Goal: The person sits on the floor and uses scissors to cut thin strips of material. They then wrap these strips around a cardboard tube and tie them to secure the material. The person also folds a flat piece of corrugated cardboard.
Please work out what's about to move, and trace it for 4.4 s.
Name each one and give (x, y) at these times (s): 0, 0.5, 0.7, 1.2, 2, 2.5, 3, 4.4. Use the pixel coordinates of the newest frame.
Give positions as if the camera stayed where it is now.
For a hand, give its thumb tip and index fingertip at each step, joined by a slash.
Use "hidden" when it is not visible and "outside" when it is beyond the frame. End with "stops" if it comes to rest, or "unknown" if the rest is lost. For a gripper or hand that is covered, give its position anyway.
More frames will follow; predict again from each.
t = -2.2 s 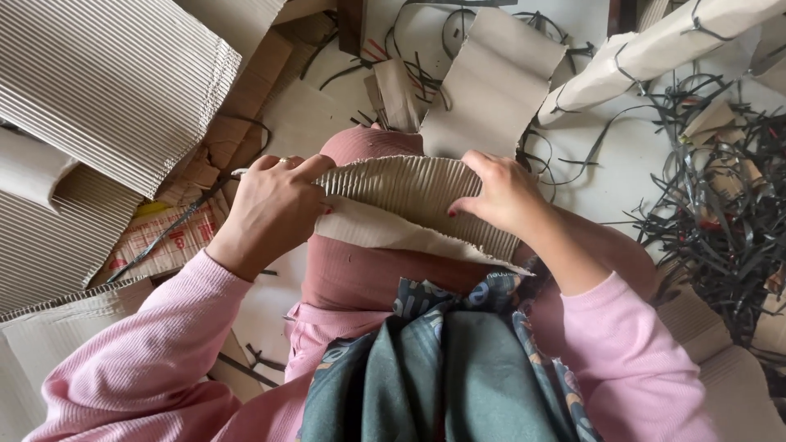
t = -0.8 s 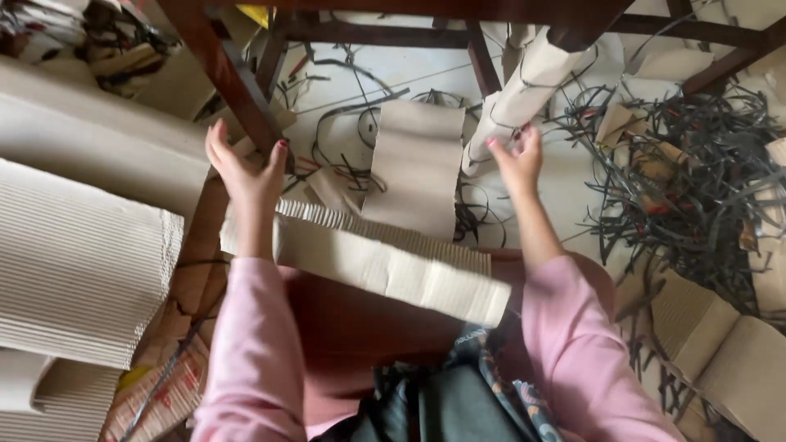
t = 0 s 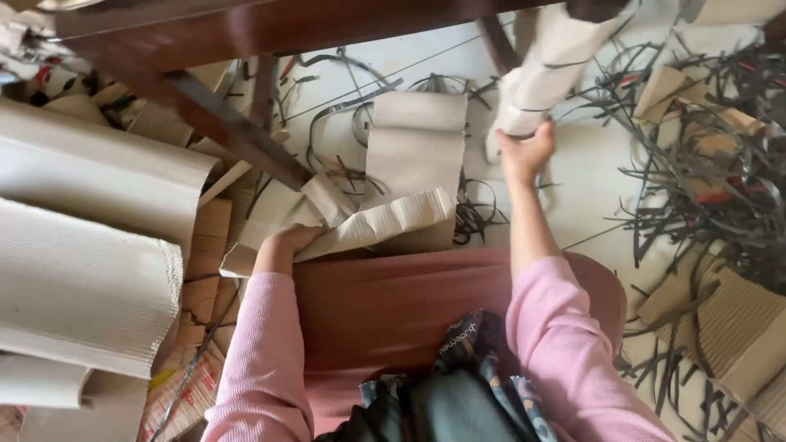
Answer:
folded corrugated cardboard strip: (344, 231) (344, 234) (350, 235) (351, 249) (377, 368) (376, 338) (392, 329) (386, 328)
dark wooden chair with one wrapped leg: (332, 25) (529, 59) (536, 56) (519, 71) stops
wide creased cardboard sheet: (415, 153) (415, 153) (415, 153) (415, 153) (400, 203) (108, 316) (211, 250) (146, 269)
narrow folded cardboard piece: (327, 199) (327, 199) (327, 199) (327, 199) (327, 199) (327, 199) (327, 199) (364, 188)
left hand: (339, 229)/(307, 233) (330, 224)/(311, 223) (339, 228)/(328, 235) (342, 233)/(326, 229) (378, 313)/(375, 314) (385, 308)/(392, 296) (390, 274)/(388, 266) (402, 308)/(398, 291)
right hand: (493, 132)/(527, 119) (525, 86)/(556, 80) (530, 91)/(560, 89) (457, 206)/(472, 194) (412, 206)/(420, 205) outside (213, 285)/(147, 274) (383, 229)/(392, 219)

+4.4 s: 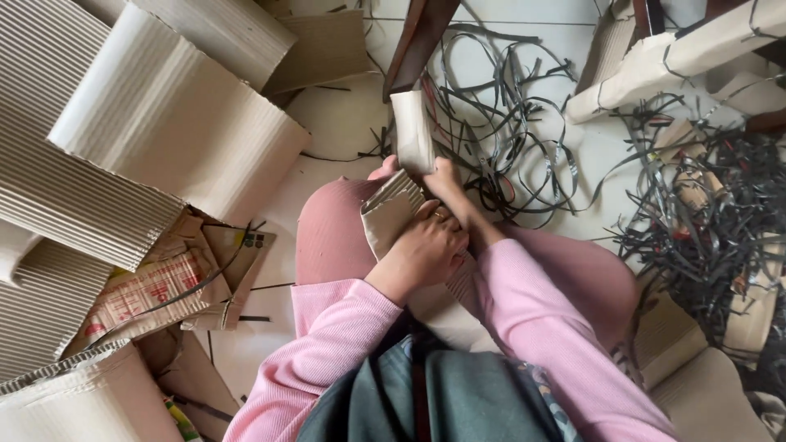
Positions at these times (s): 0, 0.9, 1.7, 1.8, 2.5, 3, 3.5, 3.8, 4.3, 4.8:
folded corrugated cardboard strip: (432, 276) (372, 218) (411, 218) (409, 216) (415, 221) (420, 220) (420, 222) (406, 219) (418, 231) (419, 236)
narrow folded cardboard piece: (413, 131) (210, 67) (231, 67) stops
black-handled scissors: hidden hidden hidden hidden (440, 155) (523, 169) (518, 130) (446, 116) (520, 192) (484, 147)
loose tangle of black strips: (504, 123) (504, 123) (504, 123) (504, 123) (501, 124) (494, 129) (591, 180) (573, 172) (590, 182) (624, 193)
left hand: (460, 261)/(459, 243) (392, 194)/(380, 185) (387, 186)/(387, 170) (387, 185)/(386, 170) (396, 188)/(396, 172) (400, 188)/(402, 171) (399, 187)/(399, 171) (394, 185)/(395, 167) (403, 194)/(404, 177) (400, 196)/(402, 180)
right hand: (418, 180)/(427, 173) (332, 96)/(327, 48) (482, 182)/(487, 183) (488, 188)/(497, 183) (457, 166)/(455, 153) (526, 181)/(532, 185) (528, 160)/(528, 169) (448, 136)/(453, 139) (519, 182)/(509, 182) (481, 149)/(476, 165)

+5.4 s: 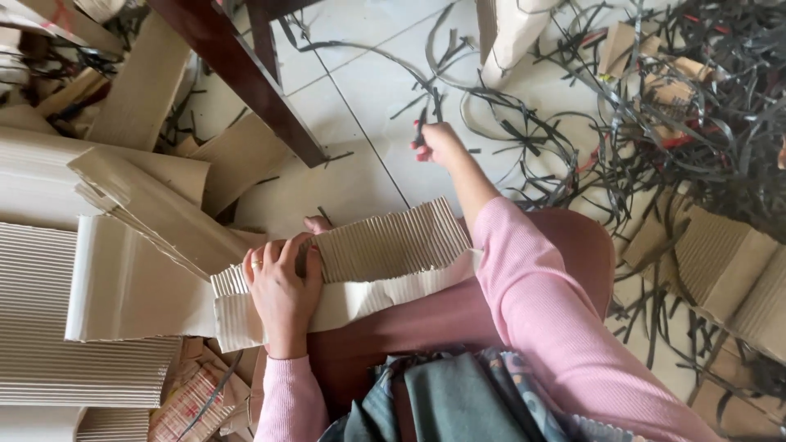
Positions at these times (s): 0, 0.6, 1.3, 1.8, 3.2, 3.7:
folded corrugated cardboard strip: (346, 271) (349, 289) (369, 323) (378, 265) (365, 290) (363, 290)
dark wooden chair with one wrapped leg: (264, 25) (264, 25) (264, 25) (264, 25) outside outside
black-handled scissors: (421, 125) (487, 180) (451, 198) (365, 132) (413, 176) (398, 139)
loose tangle of black strips: (540, 147) (574, 177) (586, 159) stops
left hand: (312, 252)/(307, 237) (315, 265)/(309, 253) (335, 278)/(330, 274) (341, 232)/(338, 230) (338, 241)/(337, 236) (337, 239)/(335, 237)
right hand: (414, 127)/(416, 136) (479, 183)/(467, 182) (433, 217)/(437, 218) (345, 143)/(359, 116) (381, 168)/(416, 137) (368, 137)/(400, 82)

